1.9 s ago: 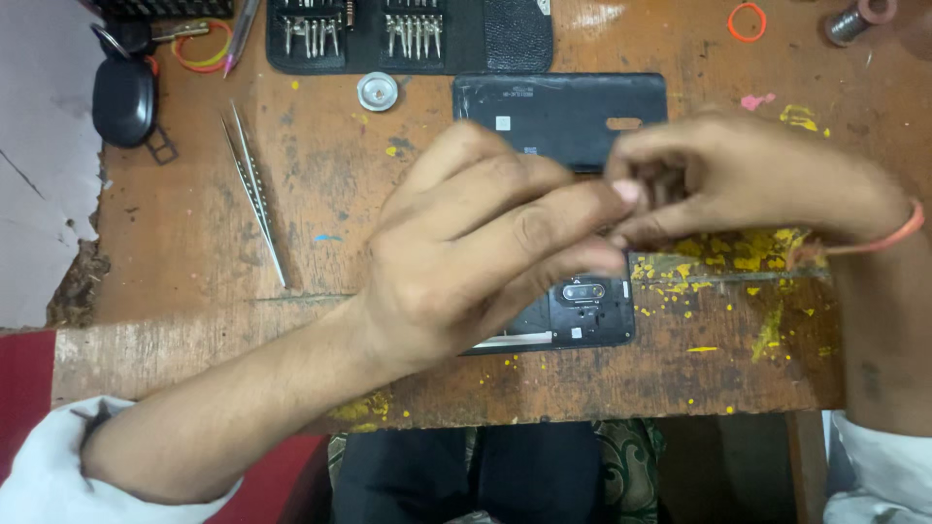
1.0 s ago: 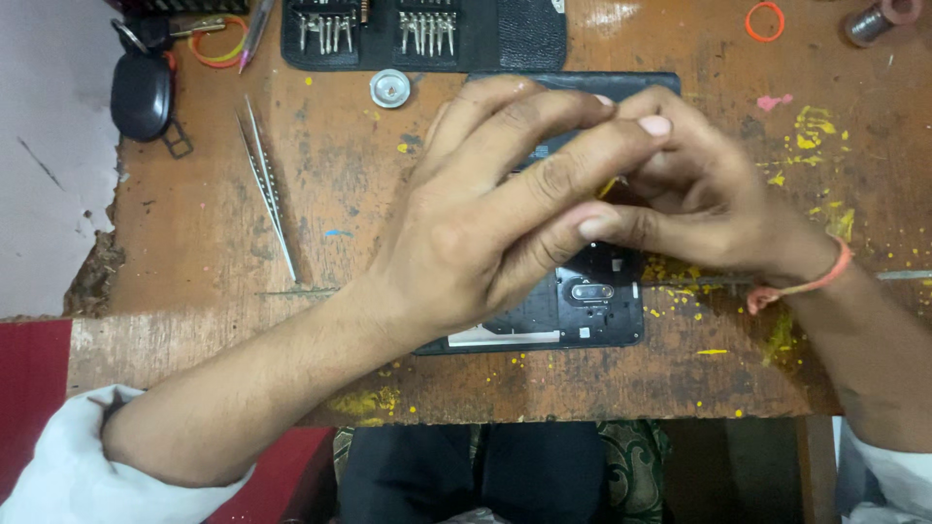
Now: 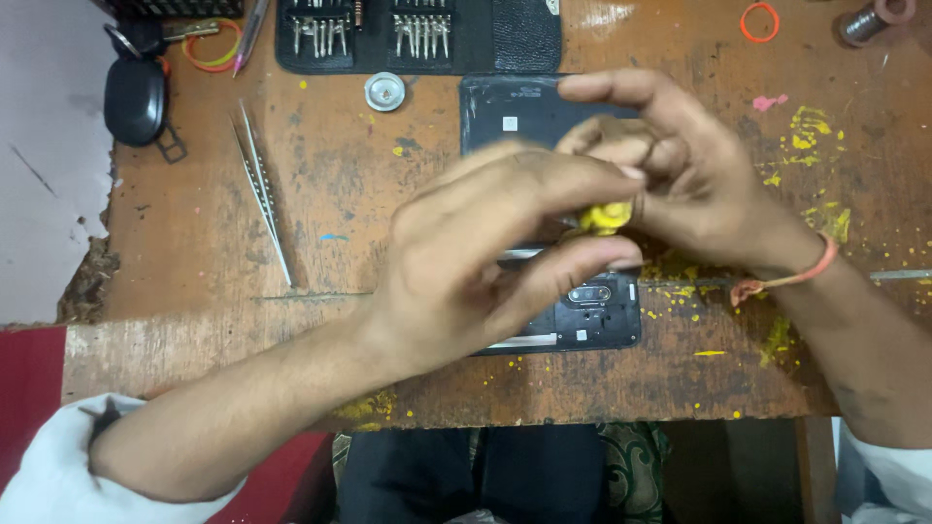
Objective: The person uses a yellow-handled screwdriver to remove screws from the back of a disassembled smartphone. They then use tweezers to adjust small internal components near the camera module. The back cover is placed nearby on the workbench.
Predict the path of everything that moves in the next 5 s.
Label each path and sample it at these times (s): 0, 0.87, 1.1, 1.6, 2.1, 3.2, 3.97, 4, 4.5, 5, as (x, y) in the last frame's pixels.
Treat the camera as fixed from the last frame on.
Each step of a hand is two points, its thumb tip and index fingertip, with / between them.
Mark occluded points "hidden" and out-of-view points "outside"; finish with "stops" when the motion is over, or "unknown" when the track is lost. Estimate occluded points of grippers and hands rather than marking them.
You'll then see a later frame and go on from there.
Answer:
yellow-handled screwdriver: (600, 220) (579, 202) (568, 212) (588, 204) (558, 213) (331, 144) (368, 170) (370, 171) (378, 185) (379, 191)
left hand: (628, 262)/(627, 184) (602, 251)/(626, 138) (604, 245)/(617, 137) (607, 251)/(611, 124) (590, 243)/(595, 137) (354, 181)/(300, 22) (401, 196)/(356, 80) (404, 195)/(359, 81) (409, 208)/(380, 114) (413, 217)/(400, 116)
right hand: (606, 208)/(574, 82) (619, 143)/(611, 139) (608, 150)/(602, 149) (604, 158)/(599, 148) (597, 167)/(587, 149) (563, 212)/(577, 202) (562, 224)/(571, 212) (561, 224)/(571, 212) (559, 238)/(562, 219) (564, 238)/(569, 220)

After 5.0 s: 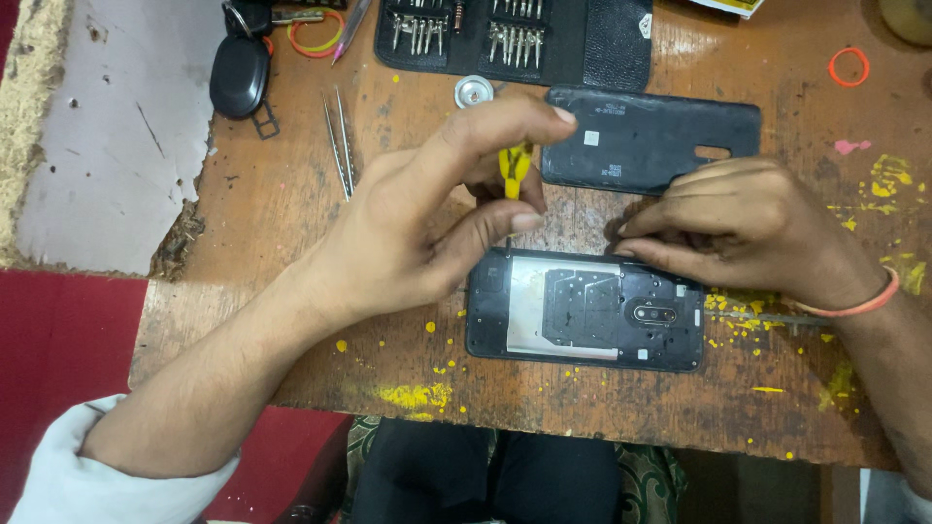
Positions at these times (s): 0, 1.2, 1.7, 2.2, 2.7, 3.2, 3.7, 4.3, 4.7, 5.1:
yellow-handled screwdriver: (513, 186) hidden (575, 186) (562, 181) (563, 193) (571, 196) (553, 184) (533, 171) (559, 176) (540, 180)
left hand: (533, 215)/(559, 120) (574, 253)/(597, 165) (575, 221)/(623, 145) (590, 227)/(630, 158) (572, 244)/(544, 186) (582, 229)/(605, 181) (566, 238)/(613, 164) (582, 219)/(577, 139) (579, 216)/(594, 159) (570, 198)/(582, 134)
right hand: (637, 258)/(644, 241) (630, 260)/(636, 239) (632, 259)/(638, 237) (627, 262)/(631, 241) (633, 272)/(630, 254) (631, 297)/(654, 265) (633, 293)/(659, 266) (635, 297)/(654, 262) stops

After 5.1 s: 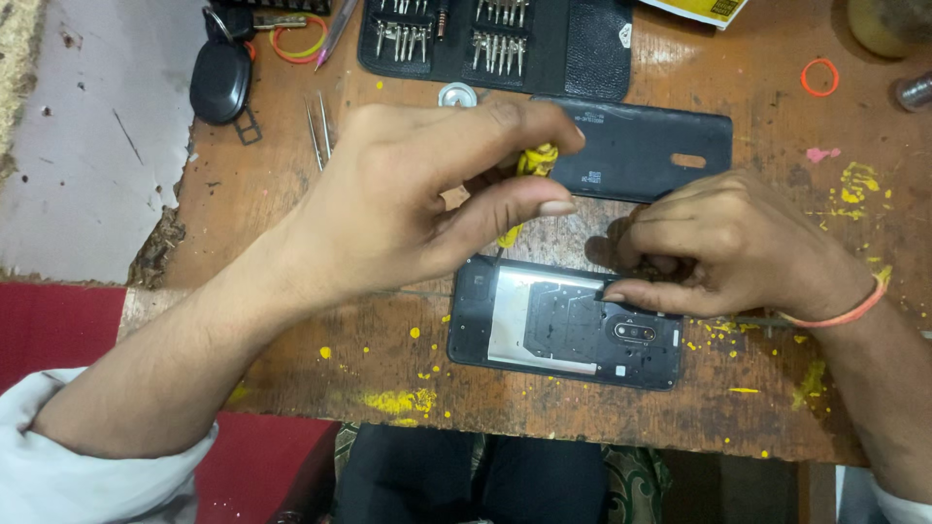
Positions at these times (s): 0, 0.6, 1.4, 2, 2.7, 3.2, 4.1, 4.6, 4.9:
yellow-handled screwdriver: (526, 186) (526, 185) (523, 182) (544, 187) (555, 197) (553, 217) hidden hidden hidden
left hand: (555, 203)/(566, 141) (555, 199)/(566, 136) (557, 211)/(601, 133) (537, 215)/(603, 147) (541, 221)/(602, 163) (565, 250)/(586, 189) (536, 233)/(546, 217) (544, 231)/(568, 200) (564, 262)/(564, 192)
right hand: (619, 301)/(639, 263) (619, 300)/(644, 264) (619, 297)/(636, 266) (615, 297)/(644, 266) (620, 299)/(648, 268) (622, 298)/(655, 271) (622, 297)/(658, 267) (620, 299)/(640, 269) (623, 297)/(649, 266)

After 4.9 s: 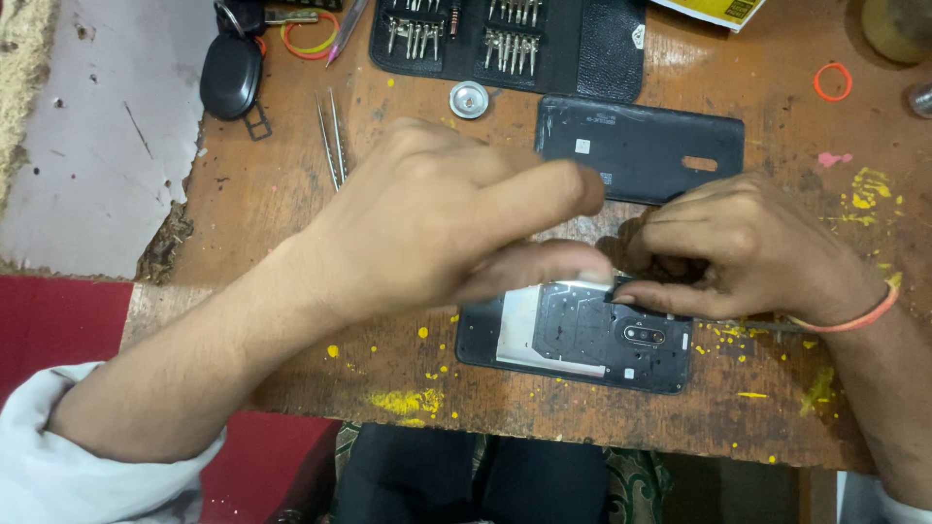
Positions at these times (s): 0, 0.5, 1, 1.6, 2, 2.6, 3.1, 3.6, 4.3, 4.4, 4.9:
yellow-handled screwdriver: hidden (522, 168) (458, 162) (464, 169) (468, 178) (418, 216) (476, 195) (498, 206) (465, 190) (472, 191) (495, 218)
left hand: (574, 268)/(575, 198) (530, 178)/(538, 116) (492, 177)/(477, 77) (496, 180)/(493, 93) (501, 194)/(496, 121) (542, 250)/(557, 156) (516, 233)/(541, 135) (527, 258)/(531, 161) (528, 228)/(522, 155) (523, 249)/(527, 175) (521, 252)/(532, 173)

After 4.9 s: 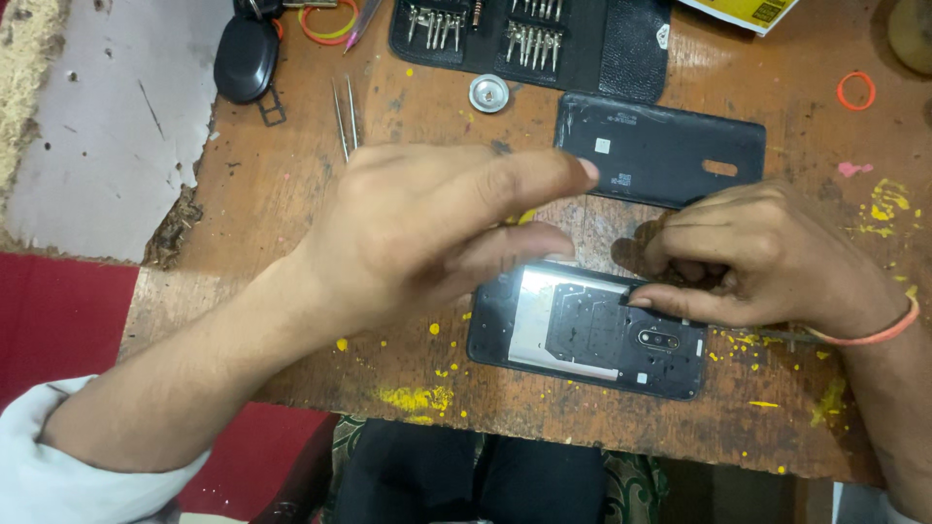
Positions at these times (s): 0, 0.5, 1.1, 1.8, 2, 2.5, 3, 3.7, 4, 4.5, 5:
yellow-handled screwdriver: (524, 218) (500, 207) (533, 207) (513, 195) (532, 216) (470, 168) (408, 290) (418, 295) (437, 314) (541, 262) (472, 295)
left hand: (548, 254)/(567, 173) (547, 233)/(571, 126) (556, 247)/(587, 146) (540, 231)/(570, 146) (493, 255)/(586, 173) (473, 202)/(439, 86) (410, 303)/(359, 226) (423, 307)/(385, 247) (445, 303)/(446, 264) (589, 314)/(585, 282) (480, 364)/(479, 338)
right hand: (638, 306)/(678, 281) (641, 304)/(679, 278) (641, 304)/(669, 277) (632, 308)/(672, 280) (634, 306)/(666, 277) (629, 302)/(678, 274) (633, 295)/(653, 264) (637, 295)/(658, 265) (635, 296)/(654, 266) (650, 289)/(667, 261) (633, 294)/(659, 264)

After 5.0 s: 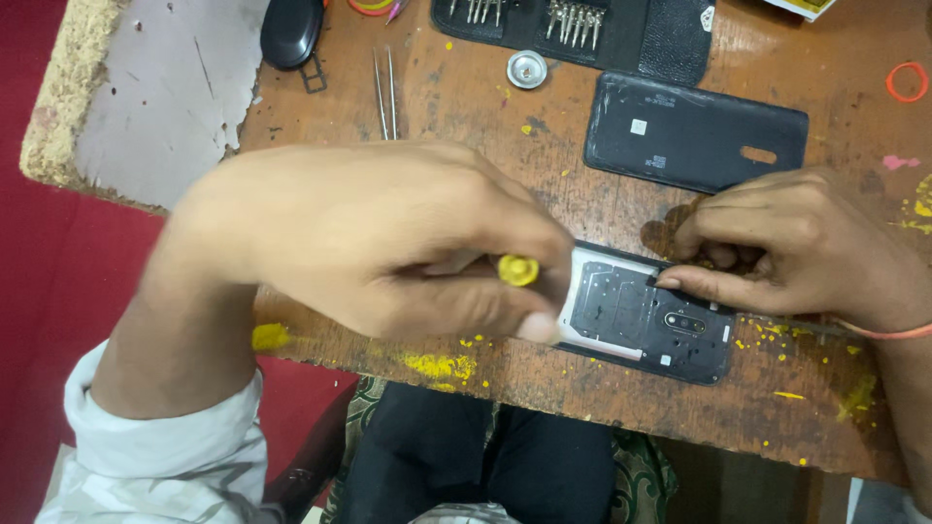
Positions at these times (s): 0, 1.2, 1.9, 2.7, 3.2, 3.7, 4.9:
yellow-handled screwdriver: (517, 271) (491, 332) (562, 270) hidden hidden (566, 298) (563, 284)
left hand: (524, 338)/(519, 316) (496, 351)/(504, 331) (564, 311)/(623, 274) (595, 315)/(608, 244) (595, 329)/(581, 260) (597, 382)/(575, 318) (608, 381)/(579, 309)

